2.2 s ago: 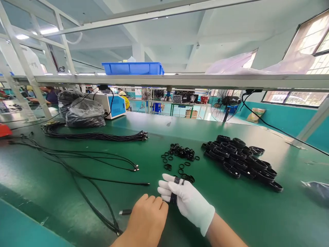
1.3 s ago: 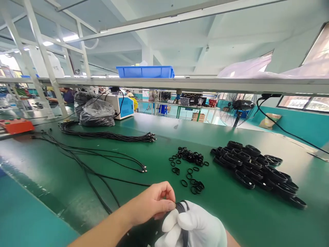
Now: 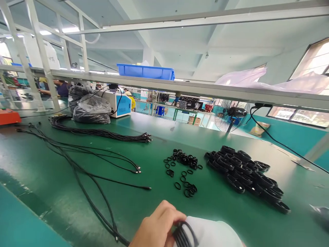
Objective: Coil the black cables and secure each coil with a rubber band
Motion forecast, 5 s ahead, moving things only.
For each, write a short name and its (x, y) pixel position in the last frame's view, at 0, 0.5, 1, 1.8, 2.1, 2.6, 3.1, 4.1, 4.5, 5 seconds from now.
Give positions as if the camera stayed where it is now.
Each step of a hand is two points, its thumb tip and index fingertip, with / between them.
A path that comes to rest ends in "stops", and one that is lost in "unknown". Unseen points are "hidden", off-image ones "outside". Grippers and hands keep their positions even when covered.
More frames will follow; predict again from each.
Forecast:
black cable: (184, 235) (176, 230) (169, 225) (170, 212) (167, 216) (166, 214) (175, 208) (172, 210) (171, 211) (179, 194)

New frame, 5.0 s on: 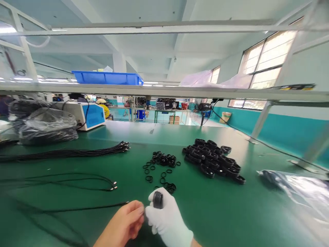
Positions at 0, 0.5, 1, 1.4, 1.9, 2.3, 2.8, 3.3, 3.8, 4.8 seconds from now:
black cable: (158, 200) (152, 217) (150, 220) (152, 218) (161, 218) (158, 220) (148, 225) (146, 223) (143, 221) (143, 225)
black rubber band: (143, 211) (143, 223) (149, 223) (146, 224) (153, 229) (152, 218) hidden hidden hidden hidden
left hand: (148, 206)/(142, 217) (136, 228)/(136, 232) (141, 240)/(150, 210) (143, 234)/(143, 234) (142, 246)/outside (150, 218)/(148, 217) (140, 219)/(156, 211) (136, 209)/(149, 206) (145, 203)/(144, 207) (134, 220)/(145, 212)
right hand: (149, 212)/(151, 201) (146, 227)/(147, 216) outside/(140, 208) (146, 240)/(145, 204) outside/(149, 219) outside/(149, 218) (143, 242)/(141, 241) (150, 207)/(136, 226) (134, 232)/(135, 219) outside/(132, 223)

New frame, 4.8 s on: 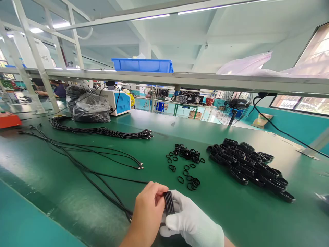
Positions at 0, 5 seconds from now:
left hand: (160, 197)/(169, 193) (130, 152)/(130, 149)

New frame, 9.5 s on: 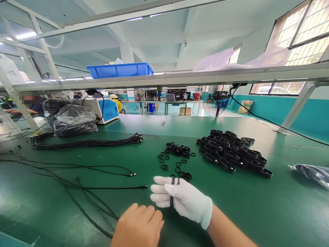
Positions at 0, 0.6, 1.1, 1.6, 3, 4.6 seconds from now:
black cable: (173, 194) (173, 195) (165, 224) (169, 195) (168, 218) (164, 222)
left hand: (155, 211)/(154, 222) (146, 207)/(151, 212) (156, 215)/(152, 213) (144, 196)/(149, 201) (162, 206)/(160, 202) (156, 212)/(169, 211)
right hand: (169, 188)/(161, 184) (176, 188)/(173, 187) (161, 227)/(144, 230) (171, 180)/(162, 175) (167, 225)/(156, 237) (177, 199)/(166, 199)

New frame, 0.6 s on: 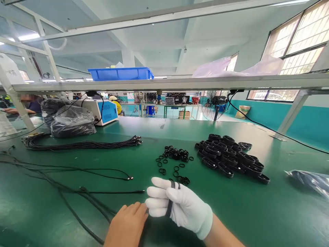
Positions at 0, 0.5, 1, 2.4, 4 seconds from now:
black cable: (171, 200) (162, 232) (167, 201) (166, 224) (161, 229)
left hand: (143, 213)/(148, 218) (153, 222)/(149, 220) (141, 201)/(146, 206) (160, 211)/(158, 208) (153, 218)/(167, 217)
right hand: (174, 193)/(171, 192) (158, 234)/(140, 237) (169, 185)/(161, 179) (164, 232)/(152, 245) (175, 205)/(164, 205)

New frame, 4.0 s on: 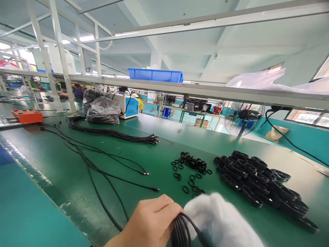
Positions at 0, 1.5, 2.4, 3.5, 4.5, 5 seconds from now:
black cable: (180, 230) (175, 216) (179, 209) (181, 199) (175, 204) (184, 207)
black rubber band: hidden hidden hidden (174, 203) (169, 205) (174, 211)
left hand: (173, 216)/(186, 220) (168, 207)/(173, 209) (165, 191)/(173, 189) (171, 201)/(168, 206) (166, 210)/(166, 214) (166, 222)/(170, 237)
right hand: (198, 211)/(183, 207) (165, 244)/(160, 237) (166, 235)/(164, 222) (175, 205)/(179, 200) (168, 219)/(165, 198) (180, 238)/(174, 203)

